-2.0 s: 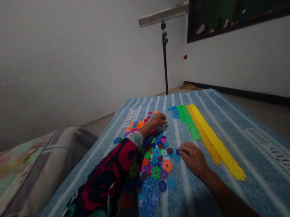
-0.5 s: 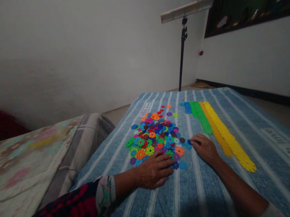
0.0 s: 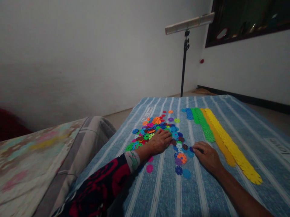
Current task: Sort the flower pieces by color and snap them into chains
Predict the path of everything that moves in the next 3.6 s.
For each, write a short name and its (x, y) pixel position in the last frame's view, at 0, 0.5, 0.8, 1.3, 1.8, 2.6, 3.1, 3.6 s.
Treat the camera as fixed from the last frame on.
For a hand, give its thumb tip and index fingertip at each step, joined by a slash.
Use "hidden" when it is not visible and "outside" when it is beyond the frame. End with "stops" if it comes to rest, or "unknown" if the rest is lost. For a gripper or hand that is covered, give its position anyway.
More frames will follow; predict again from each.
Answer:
pile of multicolored flower pieces: (155, 135) (156, 136) (155, 136) (154, 132) (154, 128) stops
blue flower piece: hidden hidden hidden (175, 145) (175, 145) (178, 139) (189, 115) (190, 117)
left hand: (170, 144)/(172, 141) (187, 169)/(187, 158) (185, 157)/(186, 153) (169, 131)/(170, 130) (170, 134)/(169, 135) (178, 138)/(175, 139) (186, 116)/(189, 116) (180, 118)/(182, 119)

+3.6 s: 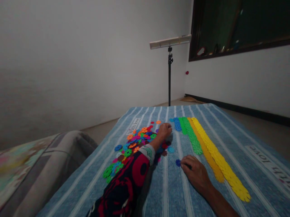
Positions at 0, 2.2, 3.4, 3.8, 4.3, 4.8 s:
pile of multicolored flower pieces: (136, 146) (137, 153) (140, 150) (138, 152) (137, 151) (138, 153)
left hand: (169, 131)/(171, 131) (134, 166)/(133, 156) (136, 151)/(138, 146) (135, 151)/(138, 149) (125, 147)/(125, 144) (125, 148)/(125, 148)
right hand: (183, 164)/(180, 168) (149, 162)/(149, 151) (148, 155)/(149, 147) (146, 169)/(147, 161) (143, 171)/(148, 158) (153, 148)/(155, 151)

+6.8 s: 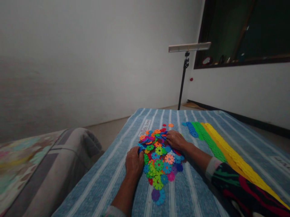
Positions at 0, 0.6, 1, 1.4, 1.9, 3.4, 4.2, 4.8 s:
blue flower piece: (165, 138) (192, 130) (194, 134) (195, 135) (195, 135) hidden hidden hidden
blue flower piece: hidden hidden hidden hidden (161, 134) (195, 135) stops
right hand: (167, 139)/(167, 141) (194, 129)/(194, 132) (197, 132)/(198, 136) (183, 132)/(181, 133) (162, 135)/(163, 137) (195, 132)/(197, 134) unknown

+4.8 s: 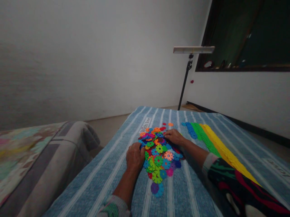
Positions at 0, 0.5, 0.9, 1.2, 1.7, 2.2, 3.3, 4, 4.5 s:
blue flower piece: (164, 134) (173, 131) (193, 126) (193, 134) (193, 135) (193, 136) (193, 136) (193, 136) hidden
green flower piece: hidden hidden hidden hidden hidden (164, 137) (192, 130) (199, 135) hidden
right hand: (165, 137)/(165, 141) (174, 130)/(172, 132) (194, 127)/(192, 129) (194, 132)/(192, 133) (192, 132)/(190, 131) (165, 134)/(164, 137) (192, 129)/(191, 131) (198, 135)/(199, 137) (188, 132)/(187, 133)

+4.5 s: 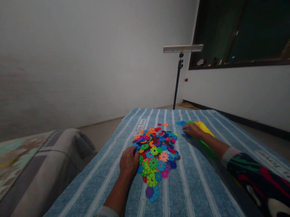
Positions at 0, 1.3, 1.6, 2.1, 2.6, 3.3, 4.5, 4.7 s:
green flower piece: hidden (165, 133) (167, 129) (188, 134) stops
right hand: (183, 131)/(182, 133) (169, 135)/(169, 137) (171, 129)/(170, 131) (191, 132)/(190, 134) (193, 133)/(192, 135) (171, 144)/(171, 143) (172, 139)/(171, 142) (174, 138)/(173, 140)

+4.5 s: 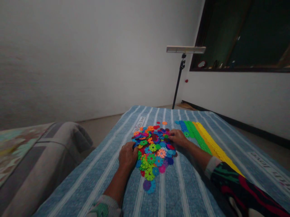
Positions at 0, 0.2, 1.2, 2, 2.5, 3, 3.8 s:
green flower piece: (166, 136) (168, 135) (192, 134) (191, 133) hidden hidden hidden
green flower piece: hidden hidden hidden hidden hidden (154, 141) (192, 135)
right hand: (170, 137)/(169, 140) (172, 137)/(171, 139) (195, 133)/(194, 135) (192, 132)/(191, 134) unknown

